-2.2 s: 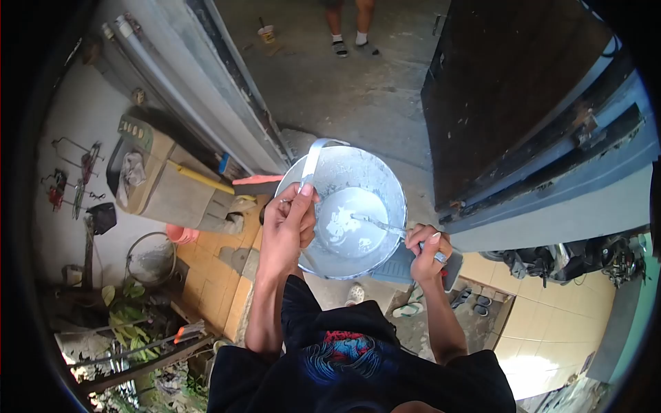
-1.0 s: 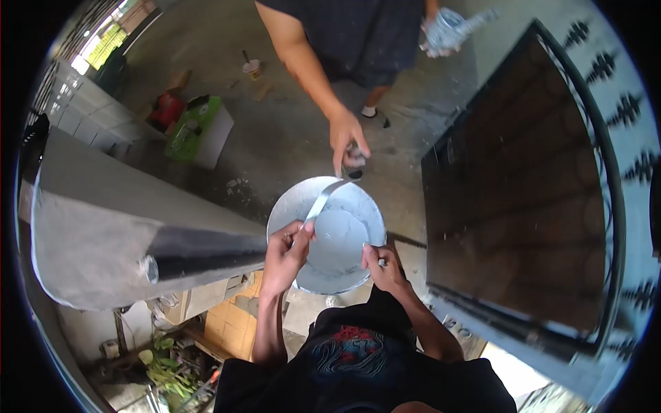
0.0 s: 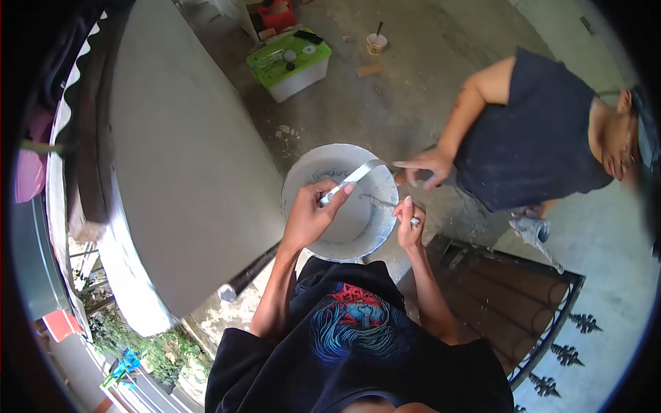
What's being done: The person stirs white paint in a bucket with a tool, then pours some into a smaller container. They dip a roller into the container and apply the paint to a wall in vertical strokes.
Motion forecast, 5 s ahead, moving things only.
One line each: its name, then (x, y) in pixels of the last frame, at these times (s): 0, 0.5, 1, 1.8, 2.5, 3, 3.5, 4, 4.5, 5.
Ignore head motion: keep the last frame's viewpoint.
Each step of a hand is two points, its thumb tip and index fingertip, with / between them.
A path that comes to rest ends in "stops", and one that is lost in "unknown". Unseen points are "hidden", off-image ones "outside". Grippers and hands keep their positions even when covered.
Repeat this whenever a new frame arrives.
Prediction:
large white paint bucket: (340, 203) (313, 99) (352, 17) outside outside outside (354, 3) (352, 14) (357, 16) (366, 9)
paint-covered metal stirring rod: (390, 206) (371, 127) (388, 34) outside outside outside outside (363, 2) (368, 14) (364, 18)
left hand: (351, 188)/(343, 203) (314, 84)/(310, 106) (337, 0)/(334, 13) outside outside outside outside (341, 7)/(336, 11) (341, 8)/(339, 10) (356, 2)/(353, 4)
right hand: (407, 199)/(396, 216) (406, 107)/(388, 129) (417, 29)/(402, 40) outside outside outside outside (364, 2)/(364, 4) (370, 14)/(368, 16) (368, 19)/(366, 20)

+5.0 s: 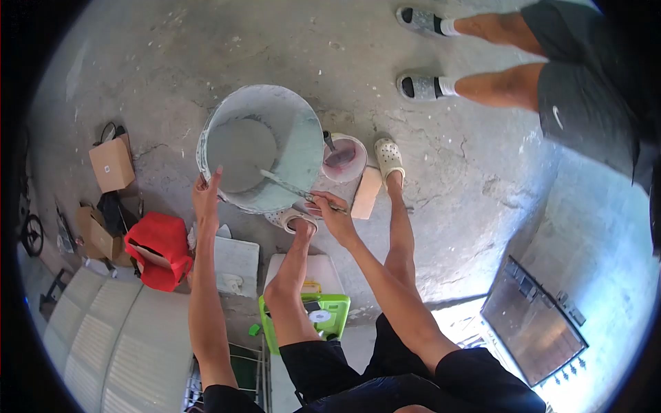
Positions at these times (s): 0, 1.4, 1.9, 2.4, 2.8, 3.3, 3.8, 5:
large white paint bucket: (260, 150) (304, 204) (318, 201) (333, 201) (341, 202) (342, 196) stops
paint-covered metal stirring rod: (303, 193) (337, 235) (348, 231) (360, 227) (366, 227) (369, 221) stops
left hand: (216, 170)/(217, 175) (287, 233)/(275, 259) (306, 227)/(294, 255) (322, 226)/(314, 251) (335, 221)/(326, 249) (336, 213)/(328, 241) (338, 211)/(330, 239) (329, 217)/(321, 241)
right hand: (318, 196)/(311, 192) (349, 229)/(338, 231) (361, 224)/(349, 228) (371, 220)/(360, 224) (377, 219)/(365, 223) (378, 213)/(368, 218) stops

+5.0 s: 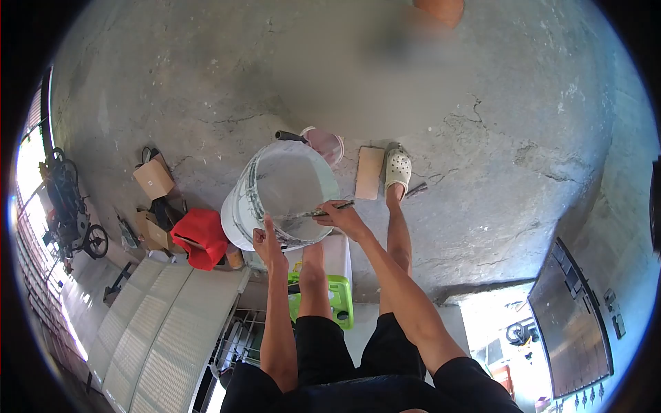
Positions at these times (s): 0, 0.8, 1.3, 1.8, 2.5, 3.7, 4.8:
large white paint bucket: (281, 196) (270, 194) (270, 198) (270, 200) (271, 200) (215, 214) (203, 131)
paint-covered metal stirring rod: (312, 214) (310, 211) (309, 212) (313, 215) (314, 214) (262, 207) (237, 158)
small pink pail with colourful label: (324, 146) (324, 146) hidden hidden hidden hidden (311, 147)
left hand: (265, 217)/(265, 236) (265, 213)/(262, 235) (269, 214)/(266, 238) (271, 213)/(268, 237) (268, 210)/(266, 236) (210, 216)/(212, 223) (197, 167)/(208, 159)
right hand: (321, 204)/(317, 208) (319, 201)/(312, 206) (316, 202)/(311, 207) (321, 204)/(315, 209) (321, 202)/(315, 208) (242, 213)/(247, 210) (300, 159)/(309, 138)

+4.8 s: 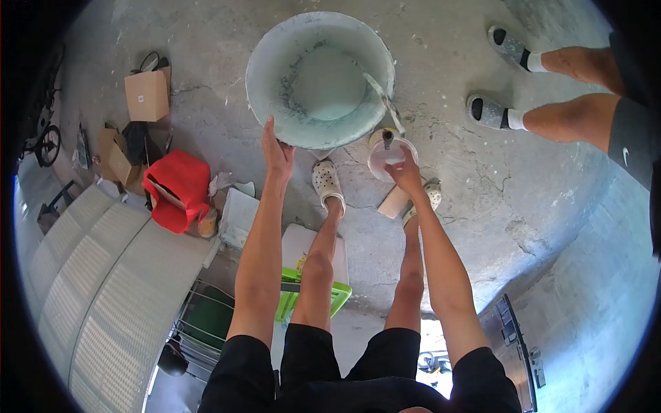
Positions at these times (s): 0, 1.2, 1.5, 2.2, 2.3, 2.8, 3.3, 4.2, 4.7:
large white paint bucket: (320, 81) (346, 108) (346, 108) (346, 108) (346, 108) (346, 108) hidden hidden hidden
small pink pail with colourful label: (393, 158) (390, 155) (403, 167) (535, 328) (547, 334) (592, 318) (613, 310) (627, 307) (627, 325)
paint roller with black handle: (387, 141) (413, 187) (431, 210) (529, 410) outside (577, 385) (606, 352) hidden hidden
left hand: (271, 117)/(283, 112) (378, 171)/(367, 157) (386, 182)/(379, 168) (532, 359)/(547, 335) (547, 364)/(560, 342) (602, 336)/(610, 322) (625, 318)/(627, 310) (636, 310)/(635, 306) unknown
right hand: (386, 168)/(400, 151) (417, 208)/(419, 199) (432, 230)/(435, 216) outside/(517, 406) outside/(517, 412) (554, 398)/(561, 389) (590, 366)/(592, 358) (625, 333)/(624, 330) (626, 336)/(624, 336)

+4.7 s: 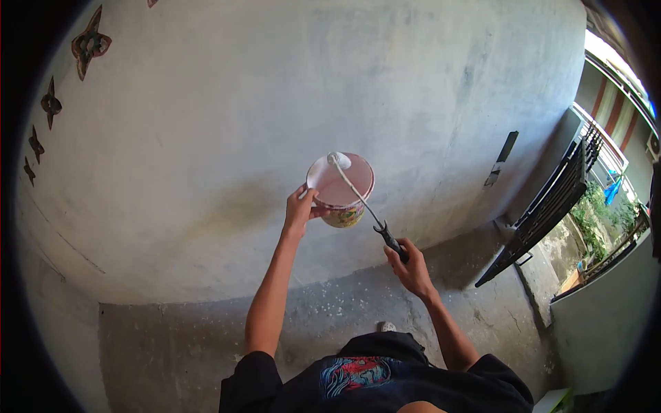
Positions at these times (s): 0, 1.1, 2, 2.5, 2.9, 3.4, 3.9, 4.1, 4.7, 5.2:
small pink pail with colourful label: (341, 188) (348, 171) (350, 145) (342, 189) (328, 238) (328, 249) (322, 266) (320, 264) (328, 263) (327, 269)
paint roller with black handle: (370, 210) (382, 200) (358, 41) (351, 30) (353, 69) (366, 160) (361, 142) (360, 112) (346, 14) (343, 121)
left hand: (314, 190)/(318, 189) (322, 169)/(327, 171) (328, 141)/(331, 140) (320, 190)/(320, 186) (307, 242)/(303, 236) (311, 259)/(306, 252) (306, 276)/(301, 270) (305, 276)/(301, 269) (313, 274)/(308, 268) (313, 279)/(304, 273)
right hand: (389, 250)/(395, 248) (395, 235)/(397, 247) (380, 85)/(384, 76) (359, 67)/(361, 62) (365, 109)/(367, 102) (376, 197)/(381, 182) (369, 180)/(376, 164) (367, 151)/(373, 134) (352, 53)/(357, 42) (353, 161)/(359, 143)

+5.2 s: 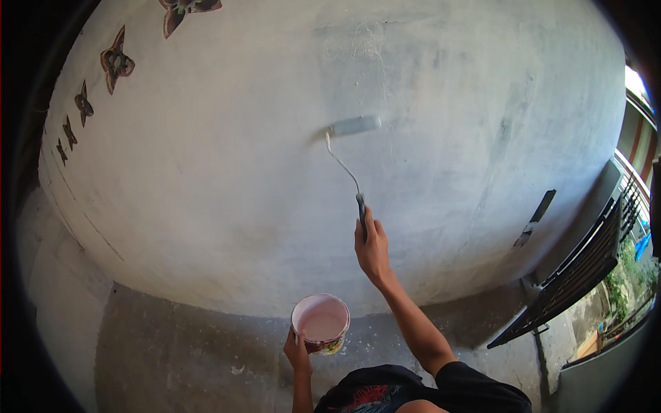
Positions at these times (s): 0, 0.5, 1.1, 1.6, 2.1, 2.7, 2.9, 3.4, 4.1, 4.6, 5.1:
small pink pail with colourful label: (320, 323) (320, 315) (308, 306) (305, 310) (302, 305) (313, 292) (314, 290) (320, 297) (319, 298) (321, 299) (325, 300)
paint roller with black handle: (354, 181) (329, 87) (347, 187) (351, 205) (365, 165) (393, 221) (395, 214) (398, 109) (400, 160) (418, 78) (410, 199)
left hand: (303, 331)/(297, 322) (301, 324)/(299, 317) (290, 312)/(288, 302) (287, 314)/(284, 305) (285, 311)/(283, 301) (290, 299)/(286, 286) (291, 298)/(287, 285) (299, 304)/(295, 291) (298, 305)/(293, 292) (300, 306)/(296, 293) (305, 306)/(300, 293)
right hand: (359, 226)/(368, 206) (337, 135)/(347, 116) (350, 227)/(358, 212) (347, 244)/(357, 229) (365, 207)/(375, 194) (393, 257)/(401, 247) (395, 248)/(404, 237) (402, 151)/(410, 142) (398, 197)/(407, 188) (418, 119)/(424, 116) (407, 232)/(415, 224)

